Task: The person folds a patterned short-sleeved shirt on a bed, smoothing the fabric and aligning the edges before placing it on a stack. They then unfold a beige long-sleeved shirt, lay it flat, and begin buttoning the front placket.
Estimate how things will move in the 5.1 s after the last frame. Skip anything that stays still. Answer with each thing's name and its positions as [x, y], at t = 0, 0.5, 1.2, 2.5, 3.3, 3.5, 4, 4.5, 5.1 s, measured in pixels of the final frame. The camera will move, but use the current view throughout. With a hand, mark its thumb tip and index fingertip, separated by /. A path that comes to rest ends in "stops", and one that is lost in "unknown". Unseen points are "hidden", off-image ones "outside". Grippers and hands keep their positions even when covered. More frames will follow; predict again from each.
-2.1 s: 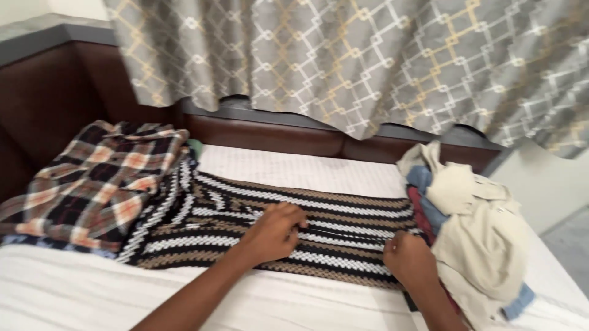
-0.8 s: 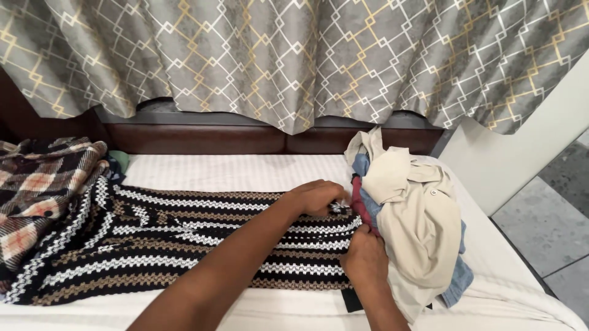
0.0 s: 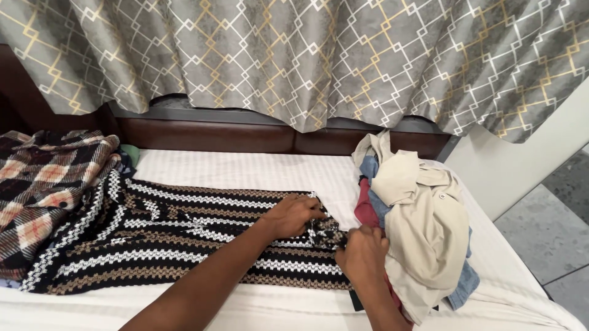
black, white and brown striped shirt: [186, 237] [185, 239] [178, 239] [167, 240] [171, 242] [212, 247] [262, 245] [255, 248] [255, 252]
left hand: [301, 225]/[325, 215] [300, 218]/[321, 212] [294, 201]/[314, 197] [117, 196]/[137, 193] [191, 217]/[190, 211] [217, 220]/[209, 216] [236, 228]/[222, 231] [222, 219]/[195, 215] [220, 220]/[214, 229]
right hand: [343, 251]/[350, 242] [344, 249]/[350, 244] [307, 220]/[318, 235] [86, 243]/[94, 248] [226, 217]/[245, 220] [272, 214]/[274, 216] [322, 225]/[339, 225] [228, 257]/[237, 234] [220, 264]/[235, 235]

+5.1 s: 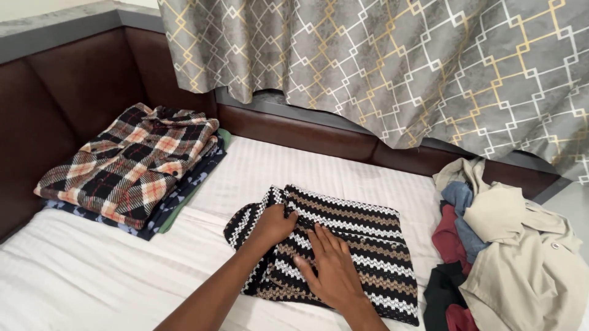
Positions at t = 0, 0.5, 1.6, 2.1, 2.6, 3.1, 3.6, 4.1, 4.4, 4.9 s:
black, white and brown striped shirt: [327, 253] [328, 252] [329, 255] [330, 247] [332, 258] [315, 250] [309, 247] [315, 239] [338, 187] [358, 114]
left hand: [297, 213]/[287, 220] [293, 215]/[279, 210] [286, 217]/[273, 204] [292, 191]/[278, 190] [291, 194]/[289, 184] [362, 240]/[362, 223] [370, 227]/[368, 194] [369, 199]/[373, 186] [352, 119]/[348, 87] [324, 101]/[311, 85]
right hand: [297, 256]/[312, 231] [271, 289]/[293, 242] [278, 293]/[282, 249] [275, 287]/[282, 246] [288, 267]/[295, 239] [363, 241]/[385, 225] [373, 269]/[383, 273] [377, 259]/[385, 254] [405, 177]/[406, 173] [435, 111]/[422, 92]

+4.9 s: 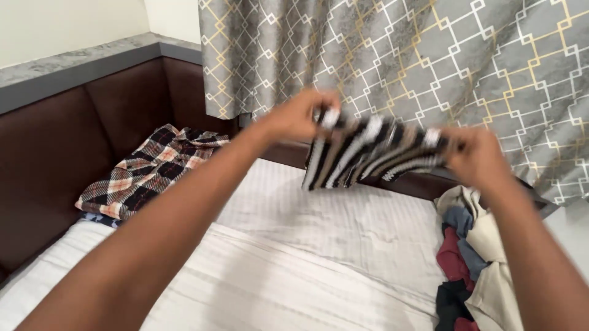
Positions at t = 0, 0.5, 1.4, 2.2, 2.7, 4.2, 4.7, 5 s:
black, white and brown striped shirt: [373, 149] [338, 282] [331, 283] [196, 196] [152, 184] hidden hidden hidden
left hand: [344, 138]/[333, 122] [308, 315]/[284, 316] [300, 246]/[288, 242] [180, 148]/[187, 125] [118, 172]/[106, 166] unknown
right hand: [446, 150]/[434, 132] [382, 312]/[378, 303] [370, 262]/[364, 268] [255, 185]/[257, 174] [182, 186]/[189, 180] [369, 271]/[373, 258] [365, 281]/[362, 267] [360, 273]/[363, 260]

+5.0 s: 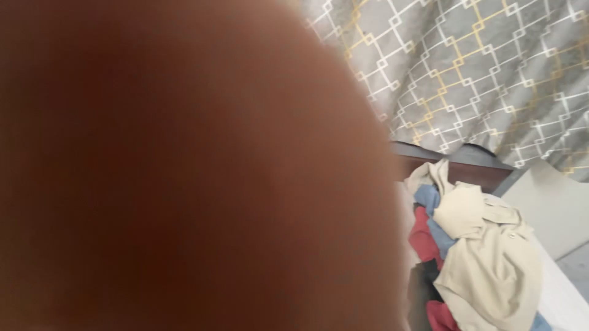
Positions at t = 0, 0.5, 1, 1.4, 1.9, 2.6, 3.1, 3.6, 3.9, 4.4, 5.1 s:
beige long-sleeved shirt: [488, 253] [495, 249] [495, 226] [497, 200] [466, 226] [305, 208] [271, 225] [303, 242] [304, 250] [318, 256] [316, 254]
right hand: [343, 262]/[344, 248] [483, 228]/[502, 218] [508, 230]/[522, 234] [508, 203]/[512, 189] [494, 227]/[516, 215] [345, 213]/[349, 190] [320, 255]/[329, 231] [330, 246]/[319, 249] [343, 238]/[329, 241] [358, 262]/[367, 265] [389, 218]/[366, 217]

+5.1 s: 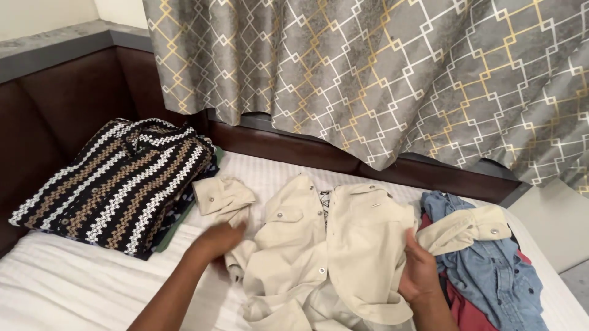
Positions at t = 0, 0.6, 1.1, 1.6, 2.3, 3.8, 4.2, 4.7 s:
beige long-sleeved shirt: [327, 257] [315, 255] [301, 251] [299, 258] [309, 266] [304, 238] [311, 243] [311, 231]
left hand: [244, 225]/[236, 241] [264, 219]/[268, 227] [220, 216]/[199, 203] [227, 233]/[230, 234] [246, 255]/[256, 254] [266, 176]/[262, 179] [298, 209]/[299, 219] [284, 172]/[279, 158]
right hand: [408, 228]/[383, 223] [390, 230]/[362, 240] [386, 242]/[390, 248] [373, 294]/[360, 275] [387, 283]/[386, 278] [354, 196]/[364, 206] [349, 223]/[343, 226] [355, 188]/[369, 182]

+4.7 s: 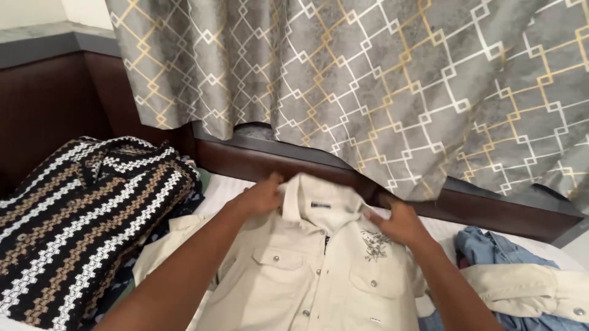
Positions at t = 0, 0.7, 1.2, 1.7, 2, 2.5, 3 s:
beige long-sleeved shirt: [318, 271] [312, 255] [312, 265] [287, 277] [285, 282] [289, 289] [283, 272]
left hand: [285, 192]/[280, 175] [277, 185]/[273, 174] [337, 206]/[324, 190] [378, 218]/[391, 206] [363, 252]/[360, 225] [414, 255]/[423, 243] [430, 250]/[426, 243]
right hand: [371, 212]/[387, 204] [371, 207]/[380, 193] [362, 216]/[374, 192] [475, 243]/[467, 241] [505, 285]/[504, 267] outside outside

